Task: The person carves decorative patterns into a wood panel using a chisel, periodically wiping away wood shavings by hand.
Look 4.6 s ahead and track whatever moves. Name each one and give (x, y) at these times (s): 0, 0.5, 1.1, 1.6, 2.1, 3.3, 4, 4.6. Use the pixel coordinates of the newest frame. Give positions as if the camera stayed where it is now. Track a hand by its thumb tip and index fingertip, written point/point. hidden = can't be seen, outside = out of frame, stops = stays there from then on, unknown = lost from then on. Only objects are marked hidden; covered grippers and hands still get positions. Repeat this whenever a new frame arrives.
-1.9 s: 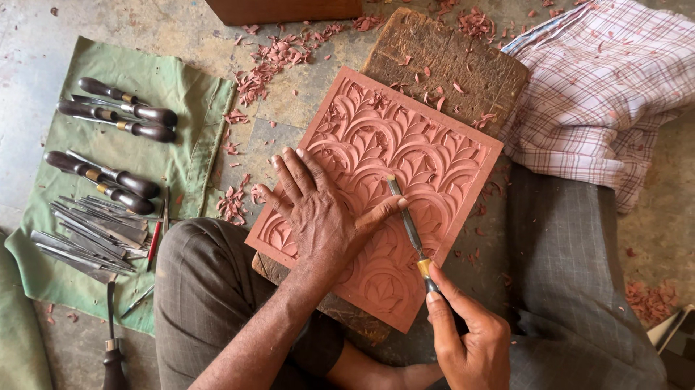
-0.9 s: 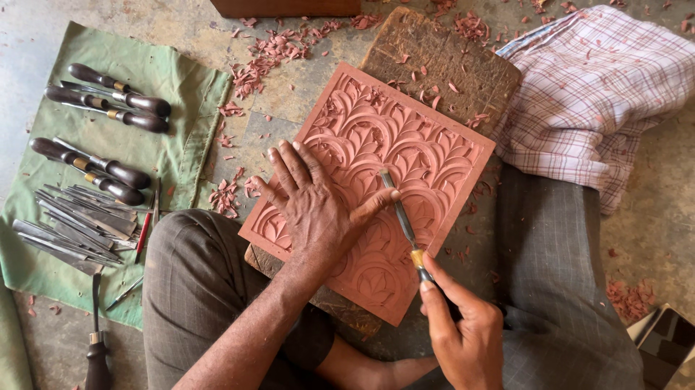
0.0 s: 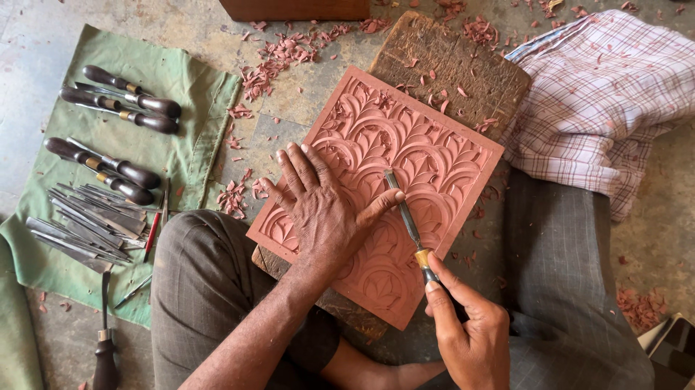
chisel with dark handle and brass ferrule: (421, 256) (427, 274) (424, 275) (424, 273) (425, 266) (430, 261) (443, 267) (423, 270)
left hand: (398, 196)/(301, 148) (403, 216)/(309, 145) (407, 213)/(305, 148) (407, 210)/(304, 148) (403, 207)/(304, 149) (401, 202)/(303, 147) (402, 212)/(304, 146) (404, 211)/(301, 149)
right hand: (430, 287)/(433, 254) (435, 311)/(441, 279) (433, 311)/(436, 280) (434, 308)/(435, 276) (436, 300)/(436, 268) (440, 292)/(437, 261) (446, 302)/(452, 268) (432, 305)/(433, 273)

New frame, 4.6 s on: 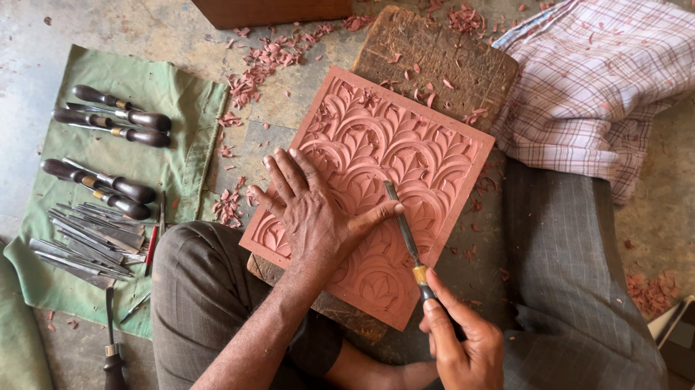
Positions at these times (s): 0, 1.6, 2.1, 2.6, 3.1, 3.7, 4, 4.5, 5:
chisel with dark handle and brass ferrule: (419, 272) hidden hidden outside outside outside outside outside outside
reddish carved wood panel: (367, 196) (333, 150) (351, 173) (367, 189) (373, 185) (382, 205) (375, 204) (380, 206) (365, 189)
left hand: (397, 213)/(291, 155) (376, 253)/(383, 233) (353, 197)/(311, 131) (351, 156)/(315, 78) (288, 191)/(294, 161) (305, 214)/(281, 176) (388, 309)/(368, 236) outside/(444, 283) (448, 386)/(437, 290)

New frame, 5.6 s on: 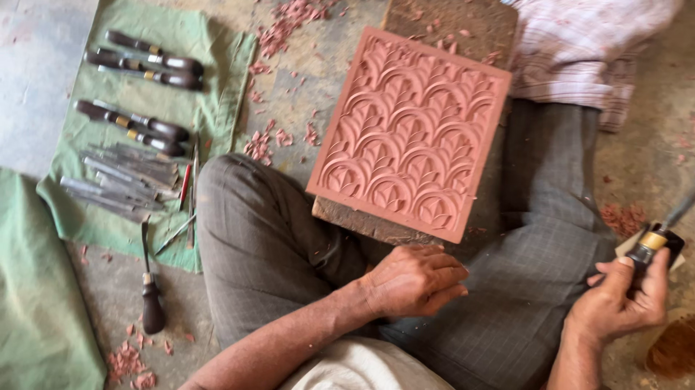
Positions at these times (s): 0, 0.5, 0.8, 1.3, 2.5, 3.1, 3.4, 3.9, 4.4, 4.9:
chisel with dark handle and brass ferrule: (655, 238) (635, 230) (641, 227) (634, 229) (444, 236) (444, 230) (442, 232) (445, 226) stops
reddish carved wood panel: (410, 133) (410, 133) (410, 133) (410, 133) (398, 138) stops
left hand: (462, 293)/(461, 276) (412, 286)/(408, 276) (413, 287)/(407, 279) (418, 265)/(411, 260) (463, 187)/(388, 109) (460, 184)/(387, 110) (459, 184)/(385, 109) (458, 180)/(383, 107) (458, 186)/(387, 106) (461, 181)/(384, 104)
right hand: (623, 262)/(660, 243) (605, 258)/(640, 235) (609, 255)/(643, 231) (609, 251)/(645, 232) (437, 264)/(450, 240) (435, 261)/(448, 236) (434, 261)/(447, 236) (439, 255)/(451, 229) stops

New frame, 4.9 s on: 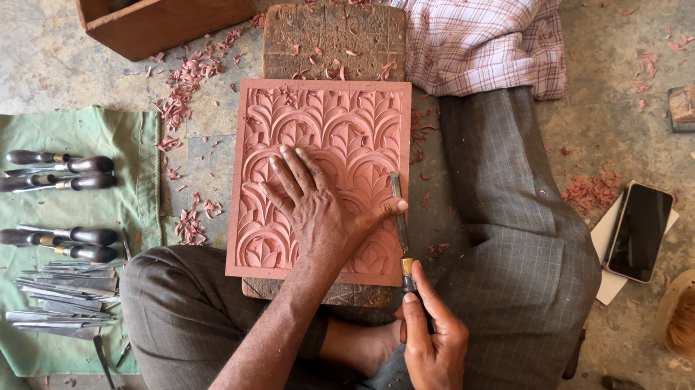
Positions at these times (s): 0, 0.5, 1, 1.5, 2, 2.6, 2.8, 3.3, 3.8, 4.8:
chisel with dark handle and brass ferrule: (407, 263) (408, 253) (407, 259) (410, 255) (411, 249) (413, 254) (416, 251) (416, 242) (411, 255) (412, 237)
left hand: (403, 210)/(293, 153) (397, 204)/(291, 153) (398, 209)/(289, 151) (396, 204)/(285, 151) (394, 200)/(288, 151) (396, 204)/(283, 151) (396, 202)/(283, 153) (393, 196)/(287, 150) (394, 207)/(287, 151) (388, 192)/(285, 151)
right hand: (407, 298)/(414, 264) (413, 290)/(418, 255) (411, 295)/(416, 261) (418, 291)/(420, 256) (421, 285)/(422, 249) (424, 289)/(423, 253) (428, 285)/(425, 250) (431, 280)/(427, 244) (418, 289)/(420, 254) (427, 272)/(422, 236)

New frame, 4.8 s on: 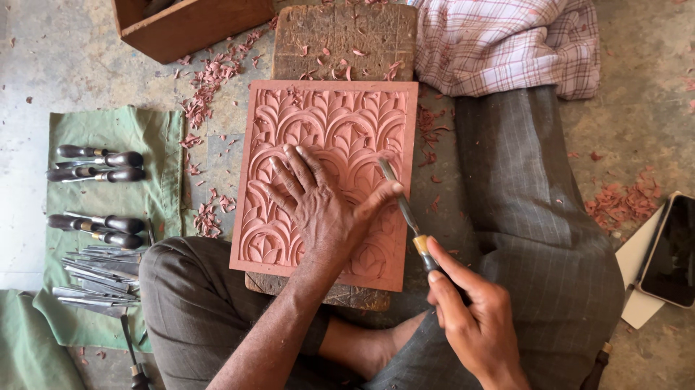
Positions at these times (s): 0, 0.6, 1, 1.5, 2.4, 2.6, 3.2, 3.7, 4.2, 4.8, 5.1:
chisel with dark handle and brass ferrule: (420, 243) (423, 260) (427, 255) (428, 254) (431, 246) (434, 254) (441, 241) (465, 224) (437, 248) (413, 273) (398, 273)
reddish carved wood panel: (326, 183) (324, 184) (323, 185) (324, 185) (324, 186) (322, 184) (322, 184) (310, 187) (303, 190) (281, 184) (286, 175)
left hand: (397, 194)/(295, 150) (403, 209)/(291, 151) (402, 203)/(289, 153) (400, 201)/(291, 151) (398, 196)/(292, 152) (399, 200)/(291, 152) (397, 193)/(291, 152) (405, 275)/(386, 212) (372, 279)/(375, 229) (367, 272)/(286, 194) (372, 216)/(262, 168)
right hand: (434, 280)/(432, 242) (431, 301)/(431, 262) (440, 290)/(435, 253) (443, 290)/(438, 251) (451, 280)/(443, 244) (450, 287)/(444, 249) (463, 271)/(452, 239) (478, 265)/(480, 223) (448, 288)/(450, 245) (419, 310)/(422, 273) (407, 307)/(409, 272)

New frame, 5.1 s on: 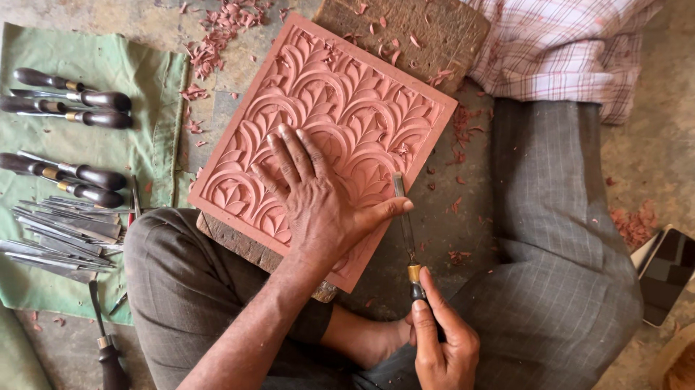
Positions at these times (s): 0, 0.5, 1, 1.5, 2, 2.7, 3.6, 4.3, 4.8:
chisel with dark handle and brass ferrule: (414, 271) (410, 270) (411, 261) (414, 265) (416, 259) (414, 259) (413, 254) (411, 260) (413, 260)
left hand: (405, 210)/(296, 136) (401, 210)/(303, 139) (400, 203)/(299, 139) stops
right hand: (418, 305)/(425, 271) (415, 305)/(420, 270) (419, 295)/(422, 261) (423, 299)/(424, 265) (425, 293)/(426, 259) (423, 293)/(425, 259) (424, 286)/(424, 252) (419, 292)/(422, 258) (421, 291)/(424, 257)

